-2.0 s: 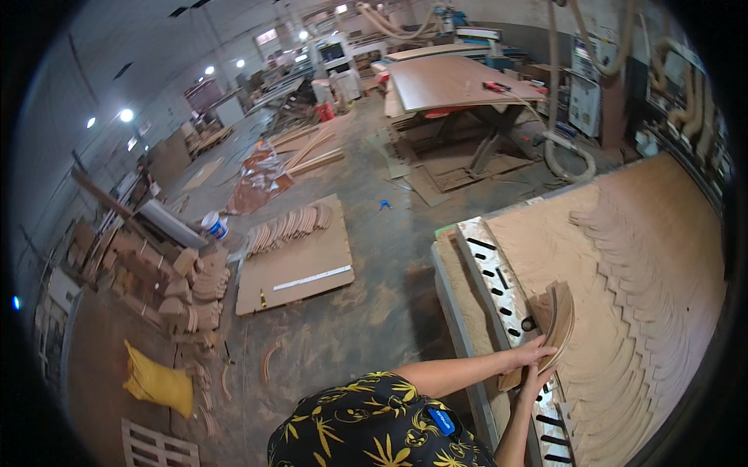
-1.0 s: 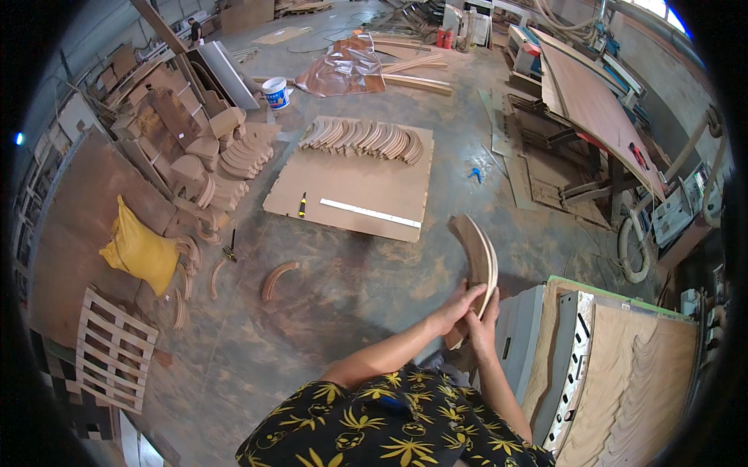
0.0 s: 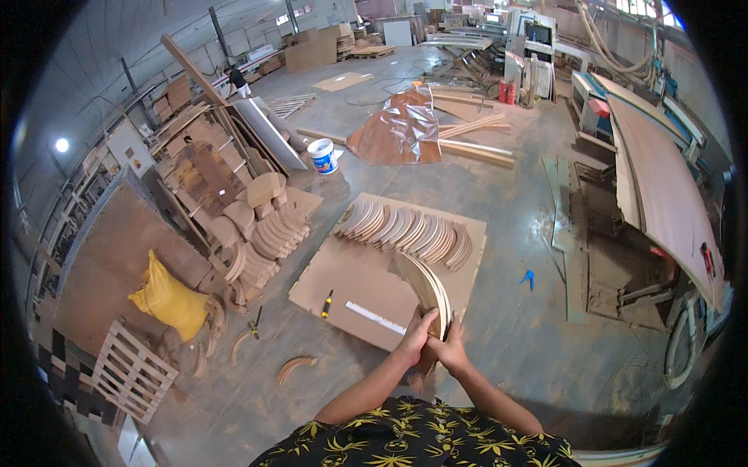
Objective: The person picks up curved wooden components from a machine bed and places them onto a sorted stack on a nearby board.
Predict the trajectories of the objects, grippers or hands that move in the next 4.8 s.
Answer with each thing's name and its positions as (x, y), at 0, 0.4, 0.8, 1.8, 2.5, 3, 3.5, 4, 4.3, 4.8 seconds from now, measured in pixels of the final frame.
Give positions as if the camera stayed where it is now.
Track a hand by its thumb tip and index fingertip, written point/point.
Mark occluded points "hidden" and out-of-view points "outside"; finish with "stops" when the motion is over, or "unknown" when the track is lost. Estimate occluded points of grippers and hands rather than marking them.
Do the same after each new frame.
bundle of curved wooden pieces: (432, 299) (447, 235) (457, 220) (464, 226) (458, 239) (457, 238) (457, 238) hidden hidden hidden
left hand: (436, 310)/(434, 302) (452, 255)/(455, 251) (467, 245)/(463, 244) (465, 256)/(458, 257) (429, 280)/(425, 283) (452, 364)/(448, 372) (447, 403)/(445, 408) (473, 430)/(471, 431) (456, 451)/(456, 452) outside
right hand: (427, 336)/(457, 310) (437, 282)/(460, 268) (455, 266)/(463, 260) (455, 273)/(465, 271) (457, 273)/(469, 272) (509, 302)/(514, 304) (488, 283)/(493, 286) (393, 306)/(397, 306) (368, 361)/(372, 360) (321, 432)/(323, 430)

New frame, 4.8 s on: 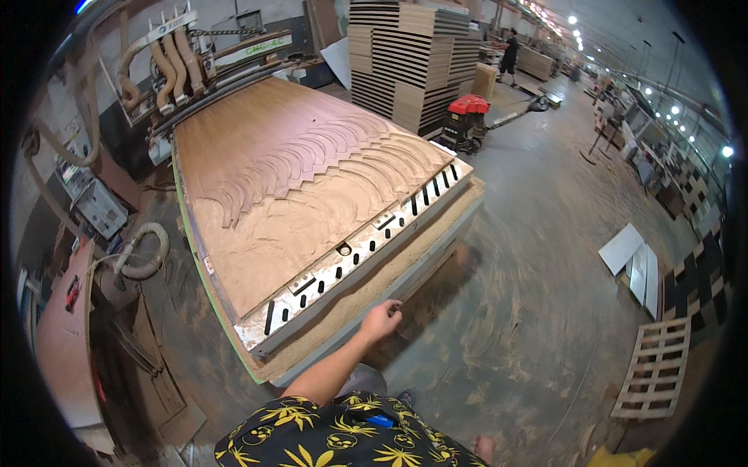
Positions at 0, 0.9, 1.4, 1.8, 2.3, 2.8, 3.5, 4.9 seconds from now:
thin curved wood strip: hidden (369, 187) (359, 200) (348, 209) (326, 243) (341, 236) (370, 207) (371, 216)
bunch of curved wood offcuts: hidden (391, 174) (373, 177) (373, 179) (382, 175) (389, 174) (393, 174) (396, 152)
left hand: (399, 313)/(399, 303) (386, 204)/(377, 204) (375, 222)/(367, 222) (375, 228)/(369, 228) (358, 256)/(350, 258) (366, 248)/(358, 249) (393, 219)/(386, 223) (386, 228)/(383, 233)
right hand: (480, 436)/(477, 438) (462, 220)/(461, 215) (385, 194)/(385, 187) (377, 194)/(381, 186) (388, 180)/(390, 171) (395, 185)/(398, 179) (397, 179)/(402, 174) (403, 158)/(405, 154)

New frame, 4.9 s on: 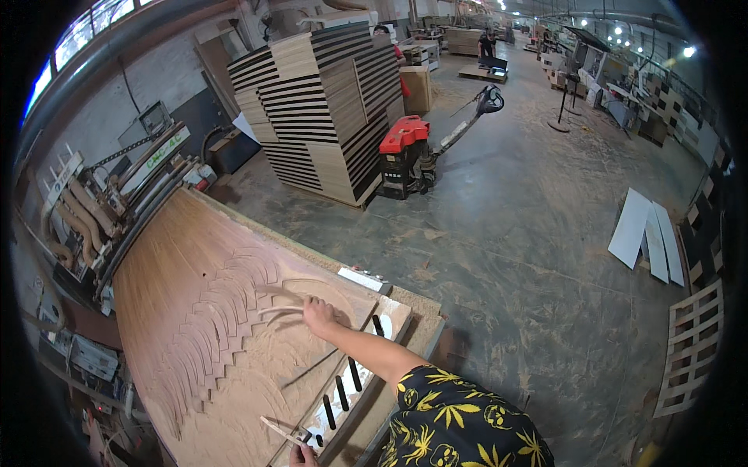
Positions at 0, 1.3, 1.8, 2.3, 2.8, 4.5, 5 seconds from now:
thin curved wood strip: (284, 432) outside outside outside (618, 421) hidden hidden
bunch of curved wood offcuts: (297, 306) (305, 324) (309, 411) outside outside hidden hidden
left hand: (304, 446)/(306, 445) outside outside outside (609, 420)/(608, 416) unknown
right hand: (310, 310)/(311, 301) (307, 326)/(308, 315) (285, 324)/(283, 306) outside outside unknown

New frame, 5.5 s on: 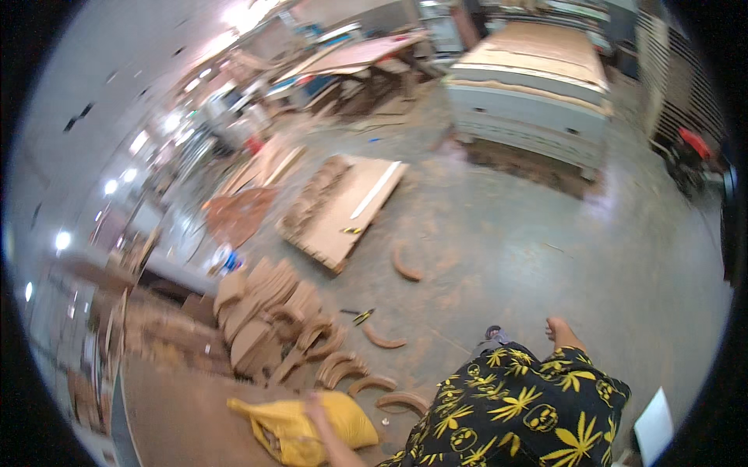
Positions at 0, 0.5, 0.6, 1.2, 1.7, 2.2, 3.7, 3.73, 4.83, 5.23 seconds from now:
left hand: (315, 393)/(312, 392) (460, 316)/(451, 322) (450, 320)/(440, 327) (478, 245)/(472, 252) (500, 172)/(496, 179) (557, 159)/(558, 160) (647, 130)/(644, 132) (646, 126)/(643, 128) (609, 81)/(607, 83) (598, 77)/(596, 79)
right hand: (551, 321)/(550, 326) (567, 293)/(565, 302) (565, 286)/(563, 294) (587, 303)/(587, 309) (584, 241)/(583, 251) (601, 160)/(600, 165) (687, 190)/(686, 193) (681, 187)/(680, 190) (612, 76)/(614, 79) (597, 78)/(590, 74)

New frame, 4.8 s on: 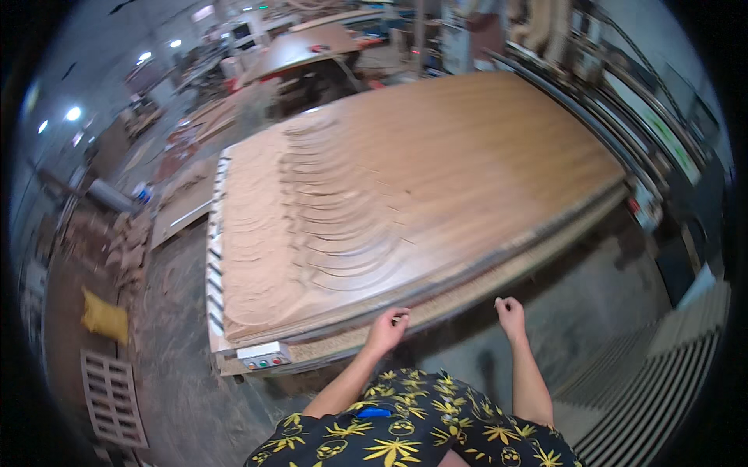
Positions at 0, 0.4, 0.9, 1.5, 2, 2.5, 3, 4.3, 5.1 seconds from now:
curved wooden piece: (356, 283) (356, 283) (372, 278) (362, 278) (420, 224) (447, 214) stops
curved wooden piece: (353, 262) (353, 262) (353, 262) (353, 262) (353, 262) (353, 262) (355, 257) (451, 205) (451, 211)
left hand: (408, 318)/(407, 313) (360, 294)/(358, 290) (372, 344)/(368, 340) (345, 337)/(342, 332) (324, 342)/(323, 337) (336, 338)/(335, 333) (337, 338)/(335, 334) (343, 331)/(342, 325) (331, 351)/(329, 347)
right hand: (499, 300)/(500, 306) (393, 287)/(389, 267) (383, 285)/(382, 268) (396, 274)/(391, 262) (450, 228)/(455, 229) (447, 227)/(451, 218) (384, 263)/(383, 248) (468, 230)/(479, 217) (374, 248)/(374, 230)

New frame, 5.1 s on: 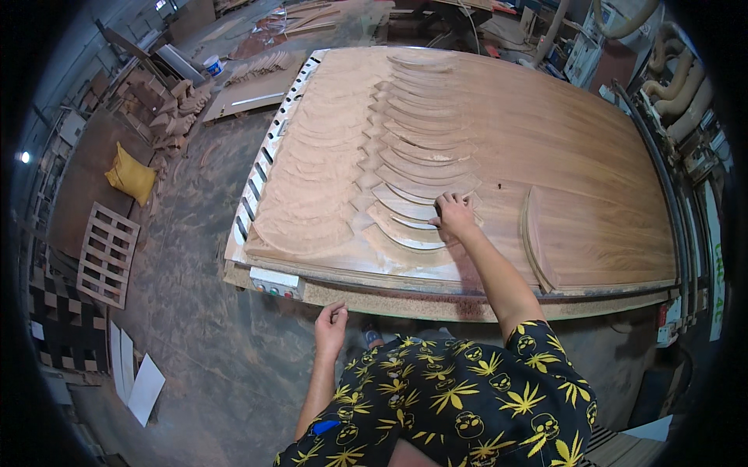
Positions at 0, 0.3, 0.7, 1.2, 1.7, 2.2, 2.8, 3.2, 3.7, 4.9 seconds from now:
curved wooden piece: (421, 210) (418, 211) (414, 208) (451, 203) (540, 226) stops
curved wooden piece: (425, 191) (425, 191) (425, 191) (425, 191) (425, 191) (425, 191) (422, 193) (418, 193) (416, 184) (543, 221)
left hand: (344, 310)/(343, 303) (345, 308)/(344, 301) (341, 308)/(340, 302) (352, 299)/(352, 291) (363, 297)/(365, 291) (350, 304)/(351, 298) (332, 330)/(330, 324) (329, 332)/(326, 326) (333, 331)/(330, 323) (361, 304)/(360, 294)
right hand: (432, 222)/(440, 203) (433, 224)/(442, 204) (429, 203)/(440, 194) (467, 212)/(471, 210) (535, 242)/(548, 239) (486, 212)/(497, 199) (437, 201)/(437, 186) (437, 200)/(438, 186) (432, 198)/(434, 184) (536, 240)/(545, 226)

